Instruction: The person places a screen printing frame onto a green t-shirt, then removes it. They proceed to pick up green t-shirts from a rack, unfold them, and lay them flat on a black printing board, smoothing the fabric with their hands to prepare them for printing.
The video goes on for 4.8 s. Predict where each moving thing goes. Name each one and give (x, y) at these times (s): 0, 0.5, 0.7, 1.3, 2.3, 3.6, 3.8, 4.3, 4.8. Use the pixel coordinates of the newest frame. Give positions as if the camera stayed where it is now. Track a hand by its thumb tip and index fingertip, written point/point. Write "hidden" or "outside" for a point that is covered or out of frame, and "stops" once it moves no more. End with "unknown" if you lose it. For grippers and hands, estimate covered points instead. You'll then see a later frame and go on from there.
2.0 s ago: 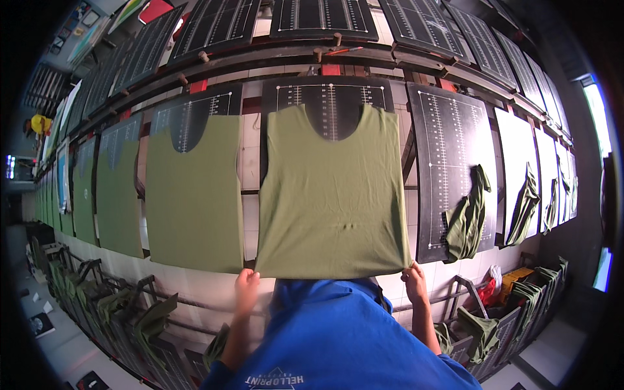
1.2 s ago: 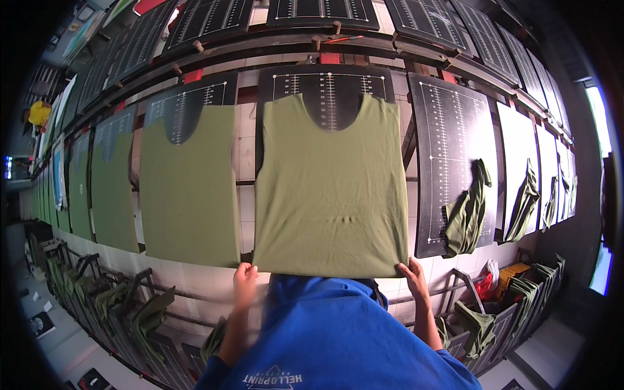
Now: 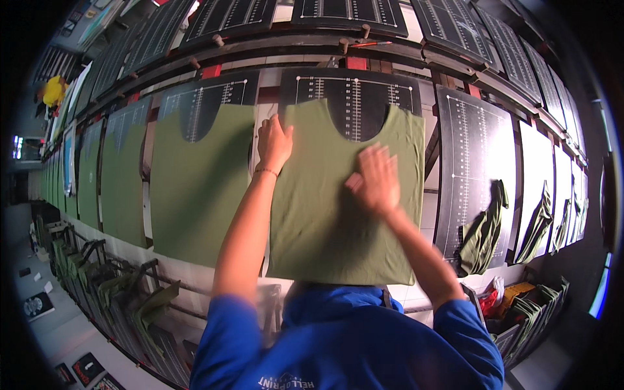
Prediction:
green sleeveless t-shirt: (484, 232) (484, 232) (484, 232) (484, 232) (484, 232) (484, 232) (477, 225) (492, 222) (484, 206)
left hand: (287, 125)/(278, 116) (297, 120)/(289, 116) (278, 111)/(273, 108) (373, 272)/(374, 245) (348, 274)/(350, 270) (429, 269)/(424, 248) (454, 259)/(451, 252) (491, 181)/(491, 183) (468, 231)/(465, 231)
right hand: (348, 192)/(355, 164) (313, 169)/(305, 134) (277, 151)/(285, 119) (386, 126)/(392, 98) (398, 285)/(408, 262) (461, 273)/(462, 271) (468, 262)/(472, 260) (533, 227)/(530, 222) (492, 242)/(496, 241)

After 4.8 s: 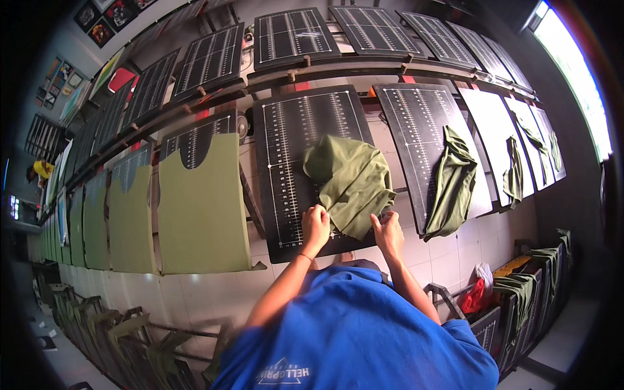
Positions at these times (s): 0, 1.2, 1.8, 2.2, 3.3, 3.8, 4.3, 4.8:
green sleeveless t-shirt: (353, 183) (317, 151) (323, 183) (334, 211) (324, 186) (321, 181) (322, 182) (322, 187)
left hand: (331, 213)/(327, 214) (222, 216)/(223, 221) (268, 277)/(269, 278) (287, 306)/(284, 313) (283, 133)/(280, 133) (280, 120)/(276, 120) (281, 122)/(276, 122) (363, 159)/(357, 138)
right hand: (376, 217)/(388, 215) (425, 160)/(426, 152) (404, 246)/(405, 248) (410, 277)/(411, 278) (359, 123)/(360, 121) (352, 110)/(352, 108) (351, 111)/(352, 109) (355, 122)/(356, 119)

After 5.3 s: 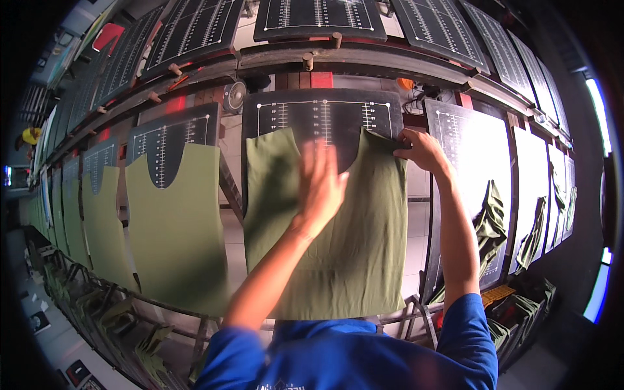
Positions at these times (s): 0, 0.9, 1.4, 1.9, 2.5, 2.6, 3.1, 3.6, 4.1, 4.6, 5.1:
green sleeveless t-shirt: (490, 222) (490, 222) (490, 222) (490, 222) (490, 222) (490, 222) (490, 222) (490, 222) (474, 246) (478, 246) (489, 228)
left hand: (342, 175)/(329, 149) (253, 310)/(250, 313) (250, 242)/(238, 231) (246, 208)/(240, 203) (268, 152)/(260, 146) (259, 148)/(254, 144) (277, 242)/(263, 225) (287, 287)/(264, 270) (407, 318)/(420, 301) (458, 284)/(452, 284) (437, 247)/(439, 239)
right hand: (397, 147)/(403, 136) (405, 303)/(405, 307) (355, 283)/(359, 259) (304, 276)/(294, 248) (287, 213)/(273, 177) (272, 169)/(273, 130) (331, 265)/(314, 233) (356, 316)/(346, 294) (447, 284)/(450, 277) (446, 295)/(449, 286) (567, 207)/(561, 201)

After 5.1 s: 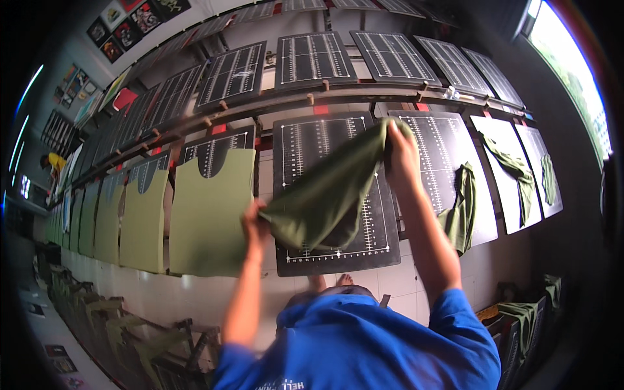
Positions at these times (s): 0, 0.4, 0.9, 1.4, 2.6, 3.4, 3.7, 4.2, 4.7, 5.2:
green sleeveless t-shirt: (327, 193) (322, 138) (328, 197) (334, 220) (336, 223) (335, 214) (336, 217) (338, 220) (335, 211) (335, 213)
left hand: (265, 210)/(266, 204) (208, 202)/(208, 185) (280, 254)/(264, 242) (275, 299)/(274, 302) (295, 158)/(292, 158) (295, 145)/(290, 142) (276, 241)/(270, 237) (276, 293)/(273, 297) (274, 247)/(269, 248) (285, 157)/(278, 154)
right hand: (392, 123)/(380, 124) (428, 98)/(417, 93) (393, 206)/(394, 214) (403, 265)/(405, 268) (371, 153)/(373, 150) (368, 136)/(372, 132) (399, 218)/(402, 219) (413, 275)/(417, 281) (335, 182)/(341, 161) (310, 210)/(297, 188)

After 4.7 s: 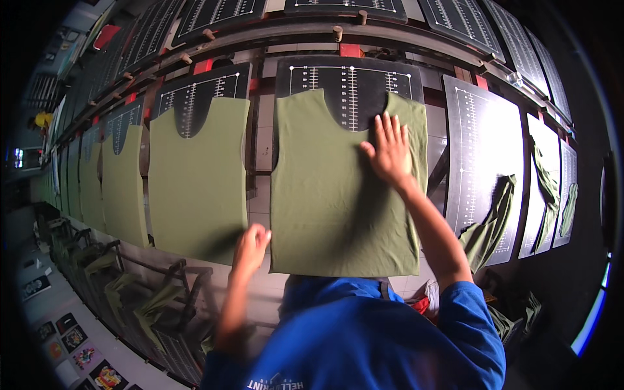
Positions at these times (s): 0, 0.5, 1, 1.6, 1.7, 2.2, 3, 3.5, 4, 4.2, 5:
green sleeveless t-shirt: (346, 187) (345, 188) (344, 180) (346, 185) (347, 184) (347, 191) (350, 192) (353, 190) (351, 190) (354, 189) (360, 196)
left hand: (269, 231)/(263, 231) (288, 110)/(279, 106) (270, 119)/(265, 116) (339, 222)/(324, 197) (339, 208)/(322, 183) (376, 279)/(386, 252) (388, 257)/(390, 227) (407, 222)/(409, 194) (388, 245)/(391, 216) (393, 270)/(402, 245) (423, 189)/(425, 162)
right hand: (353, 158)/(365, 130) (317, 192)/(301, 160) (288, 274)/(267, 249) (381, 232)/(377, 197) (377, 284)/(369, 255) (412, 233)/(411, 241) (416, 208)/(414, 212) (415, 201)/(423, 197) (421, 187)/(425, 182) (423, 188)/(427, 188) (412, 258)/(411, 261)

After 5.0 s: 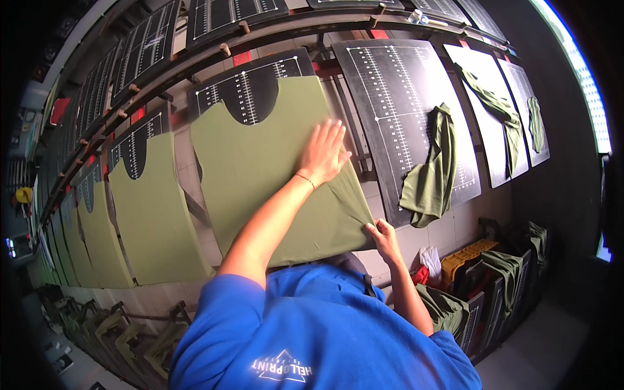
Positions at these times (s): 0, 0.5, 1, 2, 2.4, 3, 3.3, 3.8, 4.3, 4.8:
green sleeveless t-shirt: (432, 168) (432, 168) (435, 170) (433, 135) (405, 154) (431, 66) (471, 77) (415, 136) (418, 154) (417, 158)
left hand: (350, 153)/(343, 127) (333, 255)/(331, 227) (365, 251)/(367, 244) (392, 191)/(385, 186) (381, 208)/(376, 201) (352, 13)/(336, 15) (402, 68)/(384, 66) (360, 207)/(346, 205) (381, 208)/(372, 199) (376, 92)/(376, 86)
right hand: (366, 226)/(368, 229) (325, 189)/(335, 162) (424, 216)/(435, 205) (483, 84)/(472, 82) (416, 200)/(419, 199) (507, 47)/(506, 42) (540, 86)/(538, 78) (468, 162)/(469, 167) (474, 173)/(475, 171) (429, 93)/(428, 84)

